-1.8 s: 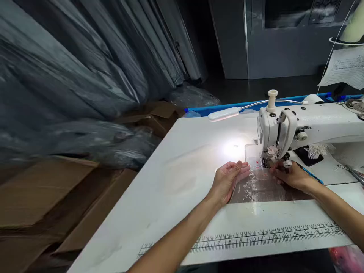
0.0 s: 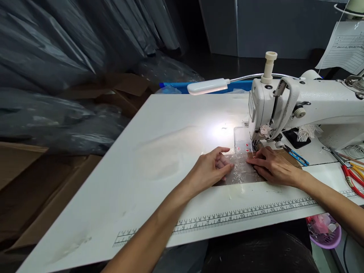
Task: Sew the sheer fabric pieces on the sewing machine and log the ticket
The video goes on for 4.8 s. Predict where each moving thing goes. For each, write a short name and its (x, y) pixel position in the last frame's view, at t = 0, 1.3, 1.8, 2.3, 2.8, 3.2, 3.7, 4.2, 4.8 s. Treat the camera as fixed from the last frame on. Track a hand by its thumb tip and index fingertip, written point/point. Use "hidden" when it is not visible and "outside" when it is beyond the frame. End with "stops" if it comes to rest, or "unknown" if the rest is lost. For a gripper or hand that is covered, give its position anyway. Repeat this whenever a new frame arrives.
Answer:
sheer fabric piece: (241, 167) (242, 168) (246, 168) (247, 163) (248, 163) (248, 162) (248, 160) (248, 159) (248, 155)
left hand: (236, 165)/(233, 153) (238, 162)/(233, 153) (251, 157)/(251, 155) (251, 156)/(253, 147) (250, 156)/(253, 149) (250, 157)/(254, 149) (252, 156)/(253, 148) (251, 169)/(254, 161) (253, 160)/(251, 154)
right hand: (256, 165)/(246, 160) (261, 171)/(251, 171) (261, 170)/(252, 170) (261, 165)/(252, 161) stops

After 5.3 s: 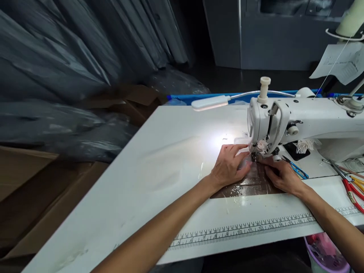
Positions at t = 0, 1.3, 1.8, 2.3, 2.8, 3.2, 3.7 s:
sheer fabric piece: (246, 159) (237, 144) (229, 141) (231, 142) (238, 167) (232, 172) (230, 171)
blue thread snips: (296, 168) (296, 168) (296, 168) (295, 168) (267, 180) (247, 172) (244, 171)
left hand: (249, 159)/(249, 154) (228, 141)/(235, 136) (225, 140)/(228, 128) (228, 146)/(231, 134) (239, 175)/(242, 152) (240, 172)/(239, 149) (240, 172)/(238, 147)
right hand: (266, 168)/(256, 163) (268, 165)/(260, 167) (268, 164)/(260, 166) (292, 169)/(290, 161) (268, 182)/(266, 183) (247, 167)/(251, 174) (241, 169)/(250, 174)

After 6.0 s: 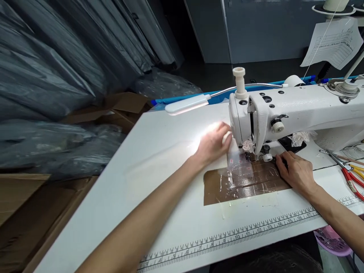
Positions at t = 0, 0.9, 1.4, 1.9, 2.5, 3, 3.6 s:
right hand: (277, 155)/(281, 161) (258, 161)/(260, 166) (258, 162)/(258, 166) (257, 167)/(247, 165) (257, 167)/(247, 165) (256, 170)/(247, 167) (254, 170)/(246, 164)

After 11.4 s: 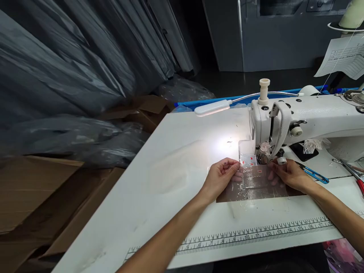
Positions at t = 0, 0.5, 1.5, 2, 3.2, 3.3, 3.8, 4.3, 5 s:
sheer fabric piece: (255, 179) (253, 178) (267, 206) (266, 180) (248, 180) stops
left hand: (244, 164)/(240, 167) (235, 158)/(229, 166) (255, 194)/(245, 195) (255, 183)/(257, 179) (243, 176)/(237, 161) (243, 175)/(237, 161) (242, 175)/(235, 162) (242, 173)/(235, 160) (240, 173)/(233, 160)
right hand: (264, 166)/(268, 171) (270, 161)/(271, 170) (283, 211)/(281, 202) (275, 167)/(282, 172) (262, 175)/(252, 169) (263, 173)/(254, 167) (264, 178)/(255, 175) (266, 177)/(256, 173) (269, 171)/(259, 168)

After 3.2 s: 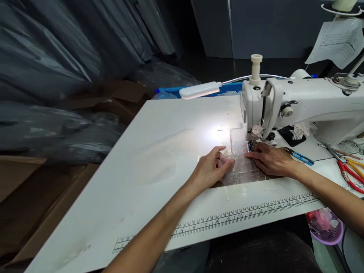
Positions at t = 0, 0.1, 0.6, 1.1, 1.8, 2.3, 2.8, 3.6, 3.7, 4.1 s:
left hand: (235, 161)/(229, 148) (235, 160)/(229, 148) (234, 161)/(227, 149) (234, 159)/(226, 148) (232, 159)/(224, 148) (233, 160)/(225, 149) (233, 159)/(225, 149) (247, 158)/(250, 153) (248, 157)/(251, 151) (247, 160)/(249, 150)
right hand: (253, 160)/(244, 155) (254, 158)/(245, 154) (256, 163)/(247, 161) (257, 162)/(248, 159) (260, 156)/(251, 154) (262, 155)/(252, 153) (258, 171)/(248, 171) (259, 166)/(249, 166) stops

